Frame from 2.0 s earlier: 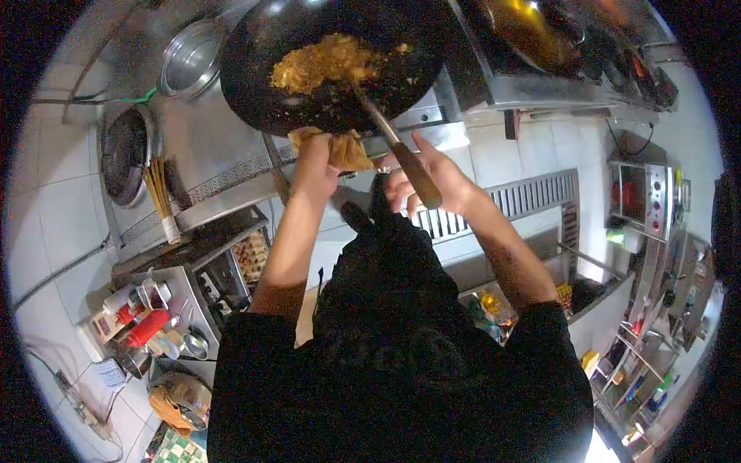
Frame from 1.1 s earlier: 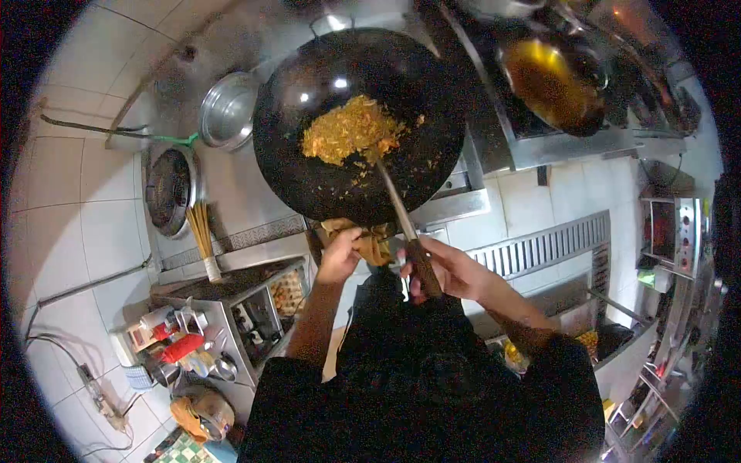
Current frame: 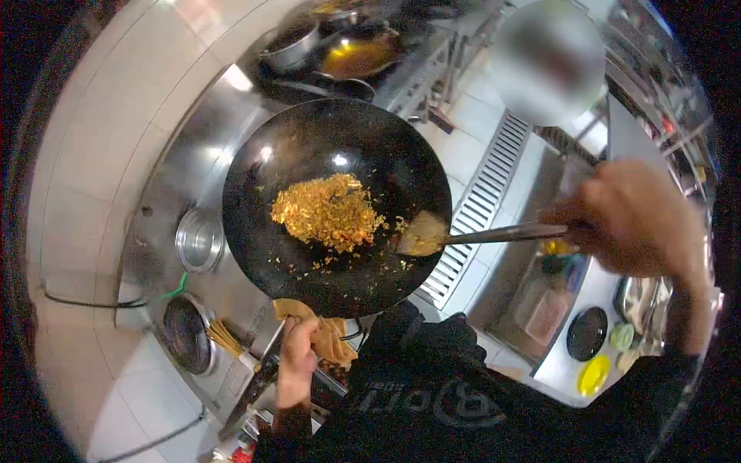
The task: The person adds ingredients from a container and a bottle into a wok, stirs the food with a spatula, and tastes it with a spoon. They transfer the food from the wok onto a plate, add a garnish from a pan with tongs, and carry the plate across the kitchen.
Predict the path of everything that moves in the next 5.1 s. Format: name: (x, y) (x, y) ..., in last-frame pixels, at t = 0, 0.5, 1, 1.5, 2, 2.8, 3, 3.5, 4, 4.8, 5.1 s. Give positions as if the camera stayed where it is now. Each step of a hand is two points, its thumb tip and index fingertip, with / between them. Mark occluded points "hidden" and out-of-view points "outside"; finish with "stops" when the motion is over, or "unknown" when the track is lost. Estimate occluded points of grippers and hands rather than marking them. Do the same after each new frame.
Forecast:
large black wok: (337, 208) (318, 220) (248, 248) (249, 270) (199, 303) (294, 265) (296, 259) (298, 252) (311, 252) (259, 285) (289, 280)
long metal spatula with wooden handle: (492, 235) (256, 356) (341, 381) (269, 364) outside outside outside outside outside (246, 372) (227, 366)
tan cloth: (322, 333) (265, 323) (184, 315) (190, 320) (161, 319) (215, 310) (223, 309) (233, 304) (243, 303) (207, 336) (230, 334)
fried rice with shrimp: (328, 212) (350, 214) (340, 222) (334, 220) (347, 243) (334, 215) (328, 217) (497, 368) (481, 369) stops
left hand: (311, 317)/(311, 310) (263, 306)/(267, 301) (184, 307)/(197, 293) (193, 308)/(198, 306) (163, 305)/(164, 306) (218, 296)/(218, 291) (224, 294)/(227, 290) (234, 289)/(242, 282) (245, 289)/(248, 284) (209, 326)/(218, 324) (234, 321)/(238, 322)
right hand: (579, 232)/(564, 223) (280, 430)/(318, 403) outside/(477, 453) outside/(304, 450) unknown

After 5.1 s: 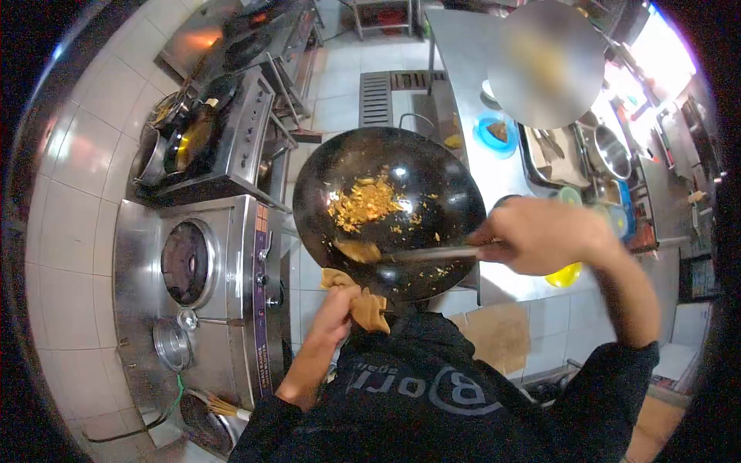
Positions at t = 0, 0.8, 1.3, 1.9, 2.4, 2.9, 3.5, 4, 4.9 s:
long metal spatula with wooden handle: (419, 253) (480, 232) (495, 198) (445, 210) (567, 237) (563, 261) (568, 254) (515, 230) (520, 254)
tan cloth: (361, 303) (362, 302) (350, 312) (365, 302) (354, 291) (340, 295) (342, 299) (356, 306) (364, 304)
left hand: (358, 289)/(362, 285) (360, 285)/(366, 282) (352, 296)/(355, 288) (361, 287)/(366, 284) (351, 276)/(352, 273) (336, 278)/(335, 274) (339, 279)/(338, 276) (354, 290)/(356, 285) (359, 290)/(362, 291)
right hand: (491, 249)/(487, 245) (527, 225)/(534, 220) (559, 196)/(545, 184) (520, 223)/(511, 207) (612, 282)/(612, 267) (583, 311)/(589, 298) (579, 312)/(586, 301) (574, 240)/(571, 231) (573, 223)/(568, 221)

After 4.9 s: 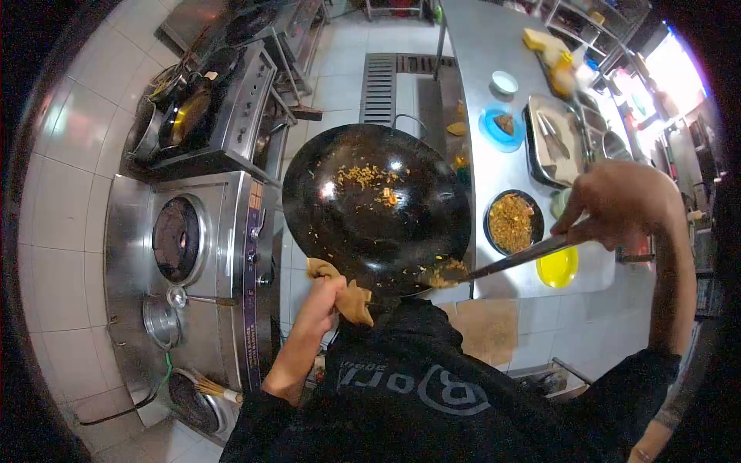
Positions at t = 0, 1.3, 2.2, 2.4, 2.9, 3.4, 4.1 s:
large black wok: (376, 211) (359, 216) (344, 205) (350, 205) (345, 219) (259, 251) (142, 246)
long metal spatula with wooden handle: (509, 260) (397, 179) (477, 199) (550, 220) (580, 259) (449, 193) (146, 233)
tan cloth: (346, 294) (327, 309) (315, 293) (315, 290) (310, 296) (264, 325) (167, 279)
left hand: (342, 279)/(345, 281) (325, 292)/(328, 292) (313, 280)/(316, 277) (309, 273)/(311, 268) (303, 278)/(304, 277) (258, 309)/(261, 305) (162, 273)/(165, 272)
right hand: (572, 234)/(567, 230) (472, 186)/(460, 173) (554, 236)/(548, 219) (603, 277)/(603, 259) (606, 318)/(610, 300) (548, 255)/(555, 236) (179, 214)/(172, 208)

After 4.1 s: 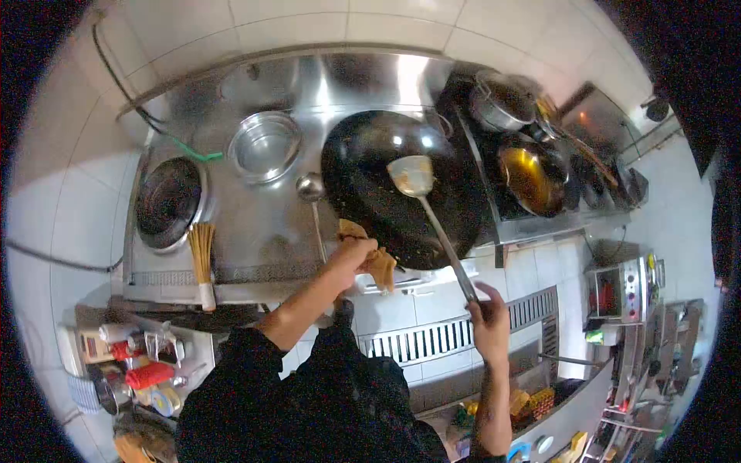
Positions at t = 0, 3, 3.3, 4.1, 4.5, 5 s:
large black wok: (403, 189) (386, 161) stops
long metal spatula with wooden handle: (440, 231) (407, 200) stops
tan cloth: (373, 258) (377, 233) stops
steel ladle: (316, 222) (288, 152) (279, 150) (287, 129) (370, 114) (433, 133)
left hand: (377, 241)/(377, 243) (273, 357)/(271, 355) (258, 365)/(267, 366) (253, 351)/(260, 352) (254, 346)/(260, 345) (259, 343)/(264, 342)
right hand: (474, 304)/(479, 286) (274, 192)/(285, 189) (266, 165)/(277, 165) (278, 121)/(278, 137) (374, 113)/(373, 132) (429, 152)/(434, 165)

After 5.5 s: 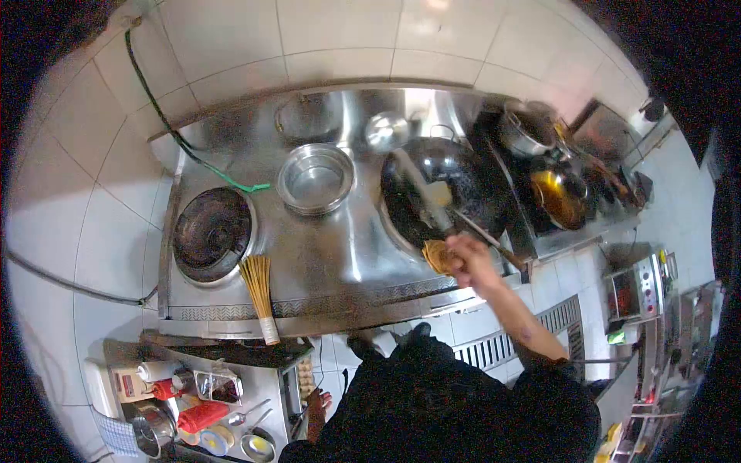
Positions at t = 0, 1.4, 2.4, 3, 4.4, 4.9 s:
black plate: hidden outside (592, 380) (613, 330) (569, 309) (572, 304)
fried rice with shrimp: hidden outside (590, 381) (612, 333) (570, 309) (572, 303)
metal tongs: hidden outside outside hidden (605, 208) (605, 205)
left hand: (314, 384)/(323, 381) (449, 379)/(443, 380) (609, 354)/(597, 364) (622, 307)/(617, 318) (605, 308)/(587, 299) unknown
right hand: (451, 240)/(453, 244) outside outside (614, 438)/(610, 439) (602, 220)/(602, 209) (604, 214)/(601, 205)

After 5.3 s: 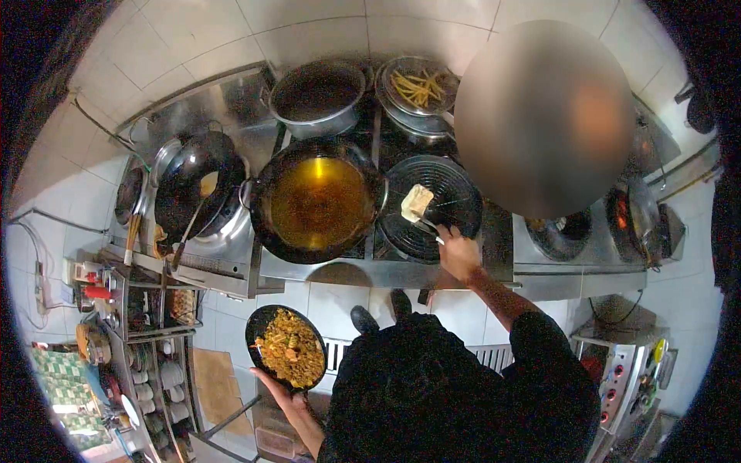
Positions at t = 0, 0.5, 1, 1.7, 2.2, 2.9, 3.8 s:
black plate: (286, 348) (276, 356) (280, 351) (281, 351) (280, 351) (279, 350) (301, 426)
fried rice with shrimp: (291, 348) (280, 356) (286, 351) (285, 350) (284, 351) (284, 350) (307, 425)
metal tongs: (430, 227) (421, 233) (441, 216) (434, 206) (434, 186) (435, 212) (270, 337)
pale square slice of food: (417, 203) (410, 207) (413, 204) (411, 200) (413, 199) (416, 196) (351, 288)
left hand: (249, 370)/(265, 351) (240, 377)/(255, 357) (242, 372)/(258, 352) (245, 376)/(259, 355) (243, 377)/(259, 357) (248, 379)/(255, 354) outside/(294, 448)
right hand: (442, 243)/(443, 225) (435, 248)/(435, 228) (446, 217)/(447, 219) (442, 211)/(441, 209) (452, 202)/(450, 187) (440, 222)/(444, 205) (284, 338)/(279, 324)

